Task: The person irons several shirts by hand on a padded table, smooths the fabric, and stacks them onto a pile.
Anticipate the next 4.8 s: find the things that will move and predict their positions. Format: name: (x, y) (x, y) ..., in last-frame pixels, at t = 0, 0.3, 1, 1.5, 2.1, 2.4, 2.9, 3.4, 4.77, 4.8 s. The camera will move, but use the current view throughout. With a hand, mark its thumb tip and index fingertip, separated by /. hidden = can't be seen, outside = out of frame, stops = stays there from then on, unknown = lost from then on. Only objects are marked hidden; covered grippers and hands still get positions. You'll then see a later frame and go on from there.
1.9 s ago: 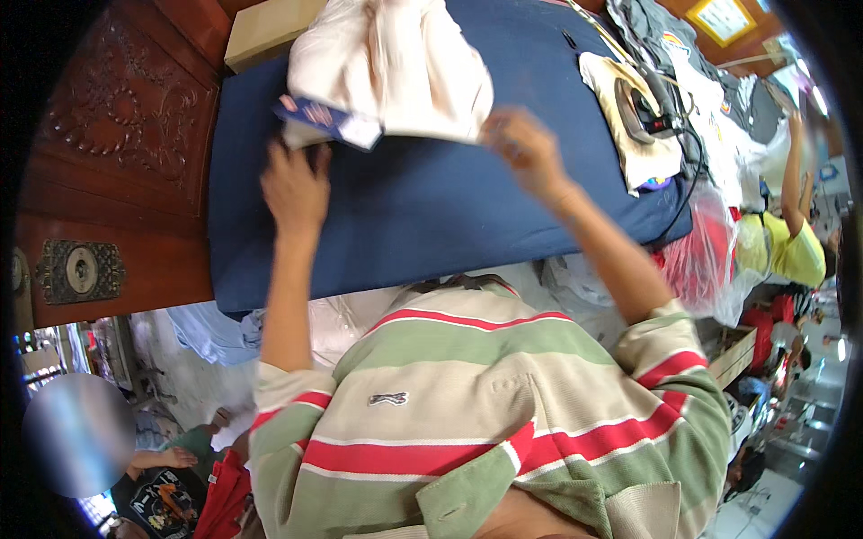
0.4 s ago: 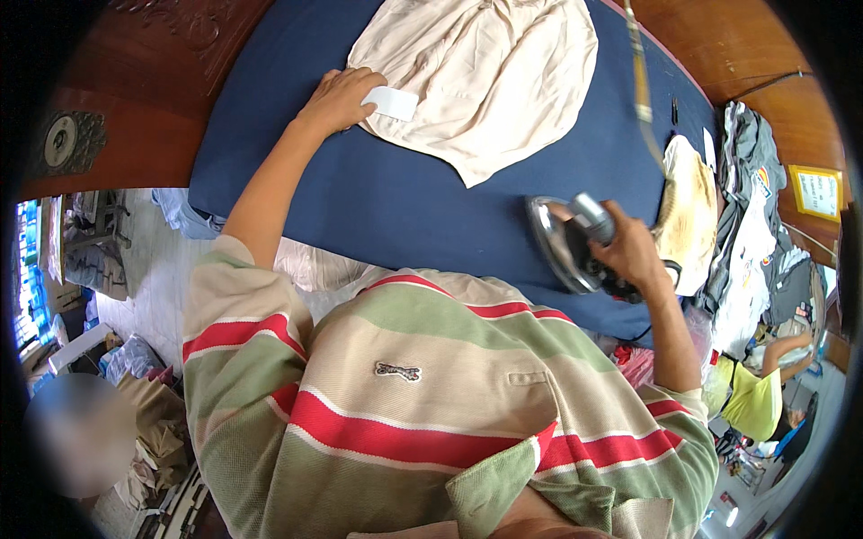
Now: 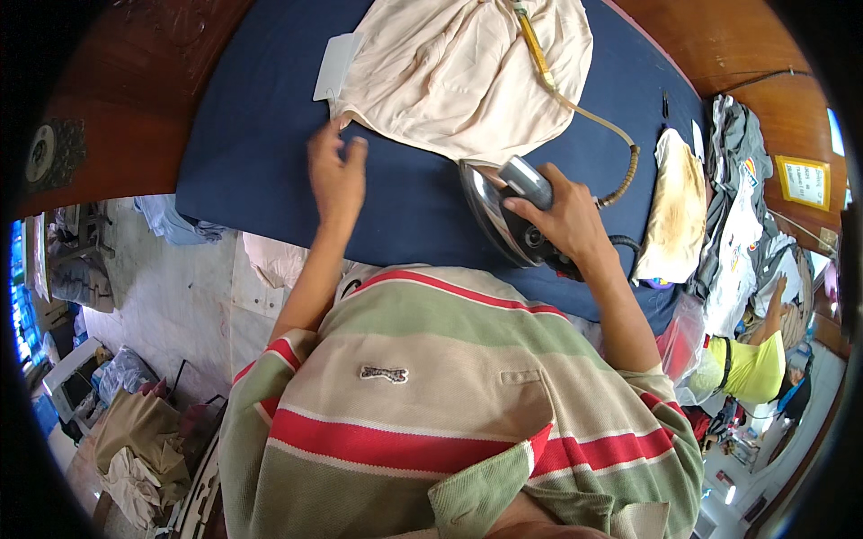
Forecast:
cream button-up shirt: (465, 74) (457, 67) (456, 61) (461, 68) (515, 59) (518, 32) (459, 1) (301, 237) (326, 215) (346, 202)
steam iron: (515, 216) (492, 207) (404, 175) (578, 239) (686, 225) stops
left hand: (360, 144)/(340, 116) (366, 112)/(351, 103) (341, 117)/(333, 105) (340, 110)/(337, 96) (489, 179)/(500, 150) (489, 178)/(499, 152) (320, 99)/(352, 30) (257, 217)/(219, 185) (169, 39)/(177, 36) (226, 16)/(221, 23)
right hand: (515, 202)/(537, 184) (489, 170)/(514, 172) (392, 138)/(426, 132) (590, 195)/(604, 189) (690, 158)/(709, 142) (435, 102)/(423, 86) outside (272, 210)/(300, 179) (554, 114)/(523, 137) (537, 126)/(511, 147)

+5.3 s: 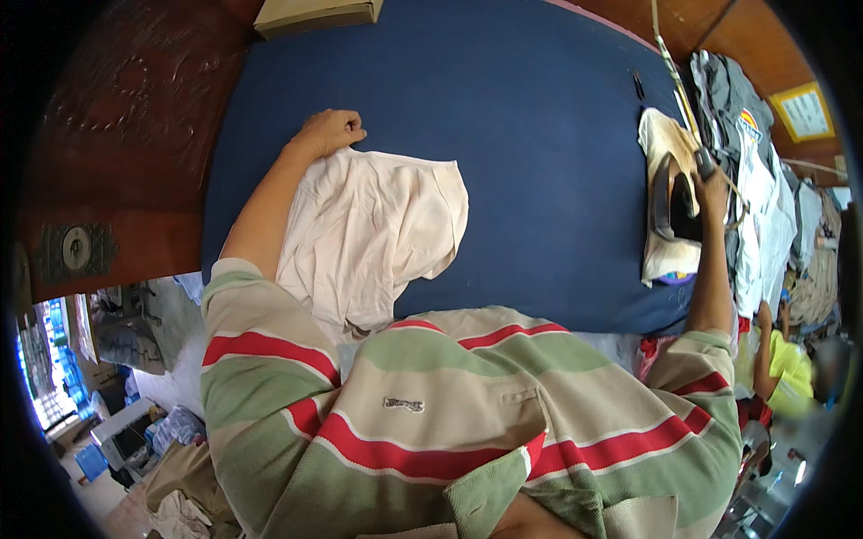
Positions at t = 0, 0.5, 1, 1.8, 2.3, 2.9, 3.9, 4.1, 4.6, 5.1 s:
cream button-up shirt: (371, 232) (364, 238) (370, 233) (364, 235) (367, 233) (354, 244) (327, 255) (302, 304) (249, 492) (263, 530)
steam iron: (678, 199) (606, 190) (464, 169) (379, 151) (381, 150) (613, 179) hidden hidden hidden hidden
left hand: (361, 136)/(353, 133) (348, 163)/(341, 150) (350, 157)/(341, 145) (318, 143)/(317, 136) (316, 142)/(317, 133) (300, 180)/(309, 172) (330, 282)/(315, 272) (238, 341)/(224, 327) outside/(162, 537) outside
right hand: (696, 172)/(718, 166) (609, 173)/(618, 139) (439, 147)/(456, 128) (339, 128)/(356, 110) (340, 128)/(357, 111) (607, 139)/(623, 108) (351, 190)/(334, 190) (284, 205)/(270, 200) (141, 469)/(126, 458) (186, 509)/(157, 511)

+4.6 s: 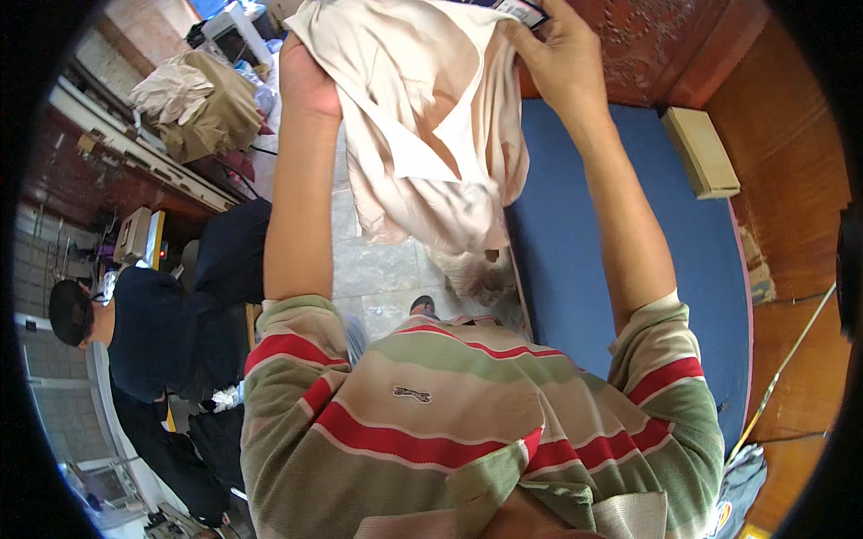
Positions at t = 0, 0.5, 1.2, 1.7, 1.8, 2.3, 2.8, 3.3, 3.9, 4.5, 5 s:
cream button-up shirt: (425, 121) (297, 140) (240, 116) (247, 88) (249, 80) (278, 30) (276, 18) (282, 10) (283, 11) (259, 0) (262, 15)
left hand: (300, 16)/outside (214, 15)/(235, 1) (201, 28)/(212, 23) (202, 30)/(215, 21) (205, 27)/(219, 19) (215, 50)/(218, 36) (220, 15)/(219, 16) (236, 11)/(235, 9) (226, 31)/(225, 31) (202, 31)/(203, 31) (235, 35)/(238, 33)
right hand: (515, 20)/(522, 10) (358, 44)/(368, 6) (267, 82)/(267, 86) (293, 101)/(292, 84) (288, 92)/(285, 86) outside outside outside outside outside outside

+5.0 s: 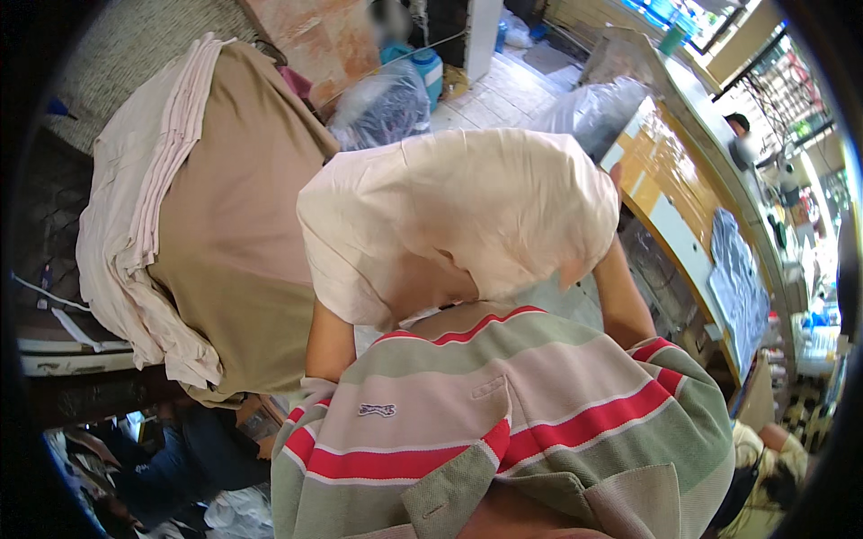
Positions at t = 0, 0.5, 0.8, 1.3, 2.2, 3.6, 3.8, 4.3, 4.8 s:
cream button-up shirt: (452, 216) (372, 173) (329, 149) (263, 156) (303, 189) (278, 120) (264, 82) (141, 146) (105, 141)
left hand: (328, 214)/(351, 198) (237, 271)/(250, 234) (224, 306)/(223, 294) (171, 268)/(157, 272) (161, 137)/(145, 143) (166, 309)/(153, 316) (186, 306)/(162, 312) unknown
right hand: (620, 166)/(563, 153) (536, 65)/(513, 59) (466, 15)/(444, 20) outside (386, 131)/(385, 139) (347, 9)/(332, 8) outside unknown

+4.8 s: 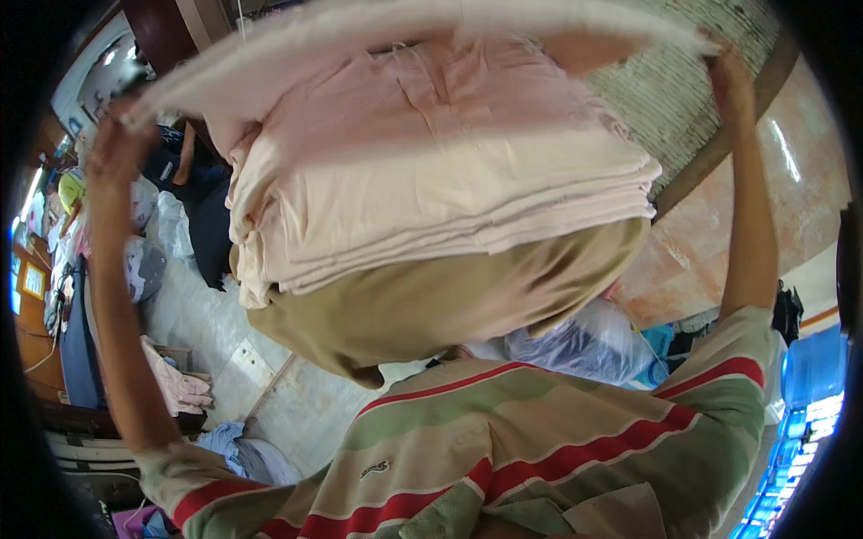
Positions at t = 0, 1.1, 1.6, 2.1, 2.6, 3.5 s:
cream button-up shirt: (425, 94) (447, 128) (447, 128) (447, 128) (447, 128) hidden
left hand: (123, 146)/(131, 118) (373, 149)/(381, 127) (450, 122)/(443, 82) (524, 269)/(510, 227) (327, 491)/(326, 485) (312, 499)/(317, 499)
right hand: (704, 47)/(690, 28) (525, 154)/(510, 134) (521, 195)/(519, 181) (316, 76)/(302, 84) outside (191, 417)/(194, 419)

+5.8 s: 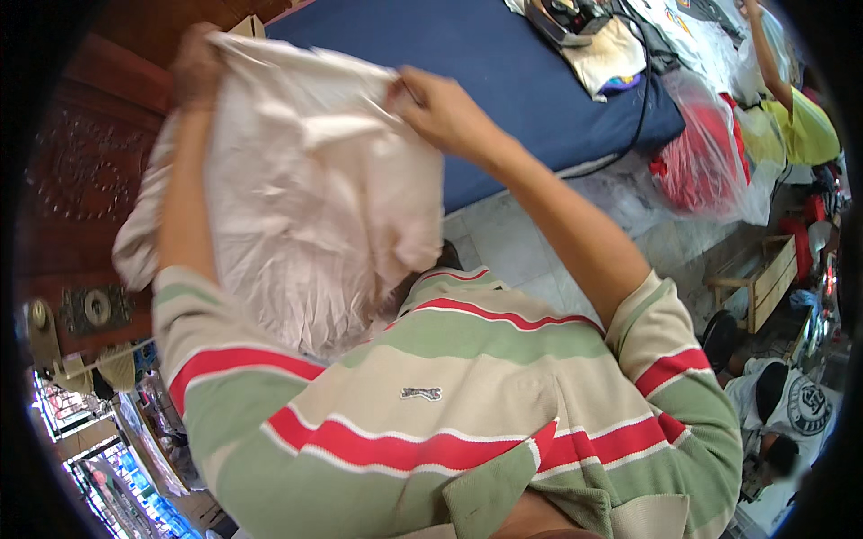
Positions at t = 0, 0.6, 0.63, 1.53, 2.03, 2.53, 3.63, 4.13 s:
steam iron: (566, 16) (566, 16) (566, 16) (566, 16) (566, 16) (566, 16) (564, 16) (440, 105)
cream button-up shirt: (317, 189) (363, 202) (358, 200) (315, 226) (291, 150) (250, 59) (377, 84) (382, 82)
left hand: (220, 49)/(222, 39) (343, 106)/(347, 104) (338, 109)/(342, 106) (382, 184)/(377, 170) (115, 56)/(111, 61) (145, 58)/(134, 43) (319, 151)/(325, 153) (335, 155)/(334, 160)
right hand: (402, 106)/(396, 101) (454, 156)/(452, 153) (453, 152)/(452, 152) (407, 103)/(411, 92) outside outside outside (415, 96)/(434, 81)

